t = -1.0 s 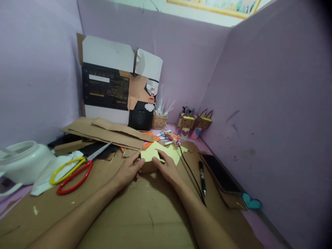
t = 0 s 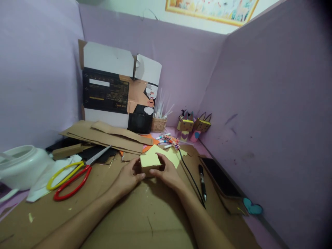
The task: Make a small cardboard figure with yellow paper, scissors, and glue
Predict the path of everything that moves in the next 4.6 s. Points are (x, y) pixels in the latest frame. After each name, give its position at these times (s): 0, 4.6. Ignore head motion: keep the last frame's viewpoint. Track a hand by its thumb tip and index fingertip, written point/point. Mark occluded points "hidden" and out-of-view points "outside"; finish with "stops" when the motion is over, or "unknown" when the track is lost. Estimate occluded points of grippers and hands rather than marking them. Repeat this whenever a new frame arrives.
left hand: (148, 173)/(144, 158) (143, 179)/(143, 185)
right hand: (151, 169)/(155, 153) (181, 168)/(178, 176)

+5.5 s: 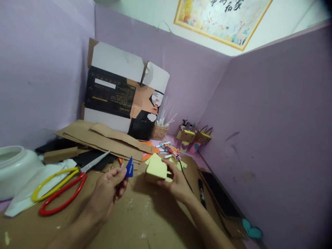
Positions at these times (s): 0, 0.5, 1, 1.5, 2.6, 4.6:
small cardboard box with yellow top: (156, 171) (159, 158) stops
blue triangular piece: (129, 168) (137, 177) (146, 181) (151, 176) (149, 176) (144, 153)
flat rectangular cardboard scrap: (129, 165) (129, 165) (129, 165) (129, 165) (123, 176) (110, 198)
left hand: (130, 169)/(125, 179) (137, 176)/(133, 188) (139, 184)/(142, 188) (132, 179)/(133, 185) (110, 181)/(111, 185) (91, 211)/(84, 218)
right hand: (159, 181)/(161, 159) (161, 162)/(168, 148) (144, 178)/(144, 188) (149, 172)/(150, 181) (148, 174)/(149, 182) (144, 152)/(145, 152)

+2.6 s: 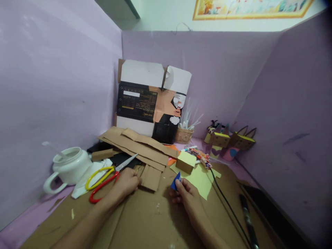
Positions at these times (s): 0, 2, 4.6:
blue triangular piece: (176, 182) (170, 157) (171, 171)
flat rectangular cardboard scrap: (150, 178) (141, 198) (137, 175)
left hand: (140, 181)/(140, 185) (125, 206)/(121, 211) (137, 188)/(148, 188)
right hand: (175, 179)/(176, 188) (169, 155)/(170, 156) (172, 166)/(172, 174)

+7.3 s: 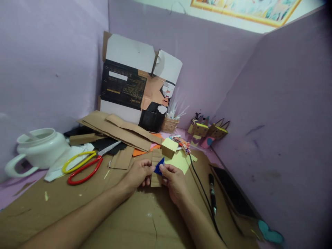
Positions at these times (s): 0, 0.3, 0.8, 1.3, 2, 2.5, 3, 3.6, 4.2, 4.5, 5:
blue triangular piece: (160, 167) (157, 171) (154, 173) (159, 167) (157, 168) (157, 167) (156, 168) (156, 168) (159, 168) (158, 168) (163, 167)
narrow creased cardboard strip: (157, 168) (152, 164) (155, 164) (159, 160) (158, 159) (158, 159) (159, 158) (159, 158) (162, 159) (161, 159) (152, 155)
left hand: (157, 167)/(155, 171) (151, 161)/(150, 167) (155, 162)/(152, 167) (159, 167)/(155, 173) (156, 168)/(153, 175) (158, 170)/(155, 174) (157, 171)/(156, 173) (155, 173)/(157, 173) (154, 164)/(153, 173) (158, 171)/(153, 177) (149, 165)/(147, 171)
right hand: (159, 165)/(159, 169) (158, 167)/(157, 172) (155, 168)/(162, 176) (159, 164)/(165, 172) (159, 165)/(158, 170) (159, 165)/(159, 169) (159, 165)/(158, 169) (158, 165)/(158, 169) (160, 165)/(162, 170) (159, 166)/(161, 171) (162, 164)/(163, 166)

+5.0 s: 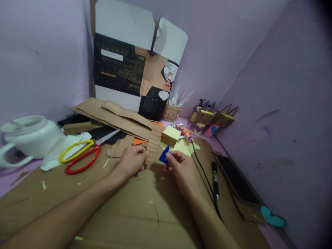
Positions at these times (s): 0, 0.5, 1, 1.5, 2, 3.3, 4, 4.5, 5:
narrow creased cardboard strip: (153, 144) (159, 148) (159, 148) (160, 149) (161, 149) (162, 148) (165, 151) (164, 153) (163, 155)
left hand: (150, 154)/(148, 160) (159, 161)/(158, 167) (155, 159)/(153, 162) (158, 159)/(158, 163) (158, 160)/(154, 167) (154, 161)/(151, 166) (151, 168)/(154, 163) (158, 165)/(152, 169) (157, 166)/(153, 170)
right hand: (164, 153)/(164, 155) (162, 155)/(162, 155) (169, 150)/(168, 153) (160, 156)/(161, 159) (161, 155)/(162, 159) (159, 157)/(162, 160) (161, 156)/(167, 161) stops

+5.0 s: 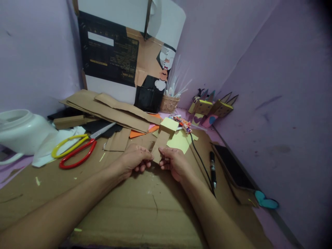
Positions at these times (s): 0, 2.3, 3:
narrow creased cardboard strip: (160, 147) (169, 137) (163, 142)
red and yellow scissors: (85, 144) hidden (139, 149)
right hand: (158, 148)/(163, 154) (164, 144)/(168, 149) (157, 149)/(165, 153)

